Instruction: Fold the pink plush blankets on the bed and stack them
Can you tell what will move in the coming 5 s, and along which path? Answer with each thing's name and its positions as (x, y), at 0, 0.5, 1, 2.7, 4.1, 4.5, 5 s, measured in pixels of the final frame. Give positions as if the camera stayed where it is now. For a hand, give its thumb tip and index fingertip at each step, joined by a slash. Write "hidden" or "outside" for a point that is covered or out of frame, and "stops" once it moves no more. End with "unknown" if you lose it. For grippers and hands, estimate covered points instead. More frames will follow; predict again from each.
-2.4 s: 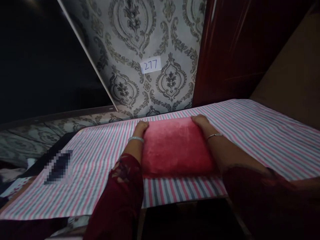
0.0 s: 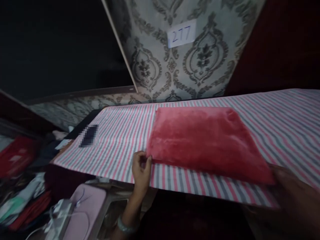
pink plush blanket: (202, 141) (202, 142) (198, 138) (194, 135) (198, 135) (196, 134) (194, 132)
left hand: (150, 155)/(146, 155) (149, 156)/(148, 154) (149, 155)/(147, 154) (156, 126)/(154, 127) (161, 129)/(159, 133) (156, 128)/(155, 129) (158, 121)/(156, 121)

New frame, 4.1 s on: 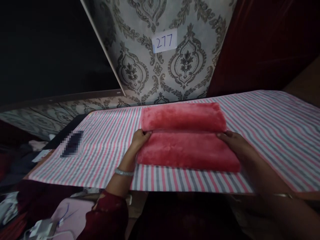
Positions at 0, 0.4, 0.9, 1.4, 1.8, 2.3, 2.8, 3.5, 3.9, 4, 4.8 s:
pink plush blanket: (185, 135) (183, 134) (182, 132) (183, 134) (183, 134) (182, 134) (180, 135) (177, 136) (179, 136) (180, 136) (182, 136)
left hand: (150, 131)/(148, 135) (145, 130)/(145, 132) (148, 124)/(146, 124) (150, 144)/(146, 148) (140, 154)/(136, 161) (143, 147)/(143, 152) (161, 147)/(161, 136) (174, 107)/(174, 99) (177, 125)/(181, 117) (174, 146)/(185, 138) (145, 147)/(152, 135)

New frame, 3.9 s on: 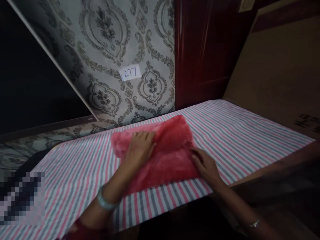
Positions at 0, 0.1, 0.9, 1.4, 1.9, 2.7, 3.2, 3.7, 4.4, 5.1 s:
pink plush blanket: (158, 153) (158, 154) (162, 153) (161, 152) (161, 156) (160, 156) (159, 156) (156, 151) (150, 148) (152, 153)
left hand: (153, 144)/(155, 135) (154, 166)/(162, 154) (126, 175)/(131, 159) (127, 181)/(131, 167) (149, 126)/(144, 123) (146, 131)/(141, 133) (131, 133)/(127, 137) (126, 135)/(119, 129) (120, 157)/(112, 148) (116, 187)/(121, 168)
right hand: (193, 156)/(189, 149) (203, 151)/(200, 146) (186, 137)/(185, 129) (184, 133)/(186, 125) (172, 120)/(175, 120) (178, 122)/(179, 122) (175, 121)/(179, 122) (173, 119)/(176, 112) (178, 137)/(176, 130) (190, 166)/(183, 147)

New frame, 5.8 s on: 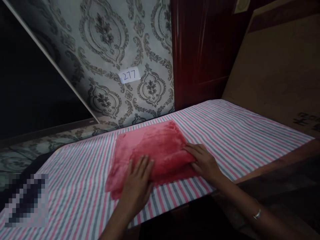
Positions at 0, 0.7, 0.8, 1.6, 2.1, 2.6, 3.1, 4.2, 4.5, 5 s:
left hand: (146, 179)/(153, 160) (156, 152)/(159, 140) (160, 157)/(164, 144) (143, 164)/(135, 151) (138, 163)/(133, 151) (139, 141)/(136, 135) (153, 156)/(154, 151) (166, 182)/(167, 167) (157, 193)/(155, 172) (153, 193)/(153, 174)
right hand: (192, 160)/(181, 147) (172, 131)/(169, 132) (171, 130)/(169, 130) (160, 149)/(160, 136) (159, 150)/(158, 138) (146, 172)/(138, 159) (153, 146)/(146, 142) (148, 140)/(142, 134) (138, 158)/(130, 152) (137, 138)/(134, 132)

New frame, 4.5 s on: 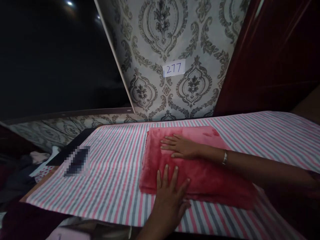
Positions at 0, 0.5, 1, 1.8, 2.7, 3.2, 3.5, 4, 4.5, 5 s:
left hand: (186, 201)/(189, 179) (183, 200)/(187, 180) (168, 197)/(169, 175) (164, 193)/(167, 173) (202, 201)/(208, 181) (223, 153)/(225, 144) (218, 144)/(223, 137) (198, 124)/(198, 122) (199, 127)/(202, 128) (192, 150)/(199, 141)
right hand: (170, 156)/(161, 147) (169, 134)/(166, 127) (151, 147)/(145, 140) (162, 153)/(155, 144) (194, 130)/(192, 122) (202, 178)/(194, 161) (202, 179)/(193, 161) (204, 181)/(195, 160) (204, 180)/(194, 160) (179, 185)/(166, 168)

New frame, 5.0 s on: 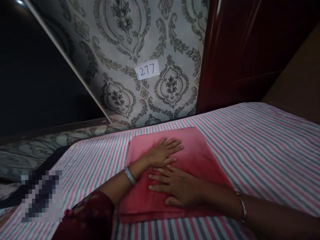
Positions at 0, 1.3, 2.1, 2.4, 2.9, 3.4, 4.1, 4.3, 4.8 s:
pink plush blanket: (170, 172) (170, 172) (170, 172) (170, 172) (170, 172) (169, 175) (174, 123) (190, 138) (175, 184)
left hand: (176, 159)/(183, 147) (144, 147)/(147, 140) (173, 178)/(180, 160) (200, 209)/(209, 187) (197, 207)/(201, 185) (211, 211)/(217, 184) (138, 44)/(145, 52) (106, 83)/(110, 87) (120, 164)/(124, 162)
right hand: (164, 206)/(148, 188) (138, 226)/(119, 215) (169, 183)/(158, 178) (181, 147)/(174, 138) (191, 128)/(189, 124) (217, 165)/(210, 162) (212, 168)/(198, 170) (255, 167)/(212, 157) (219, 184)/(211, 175)

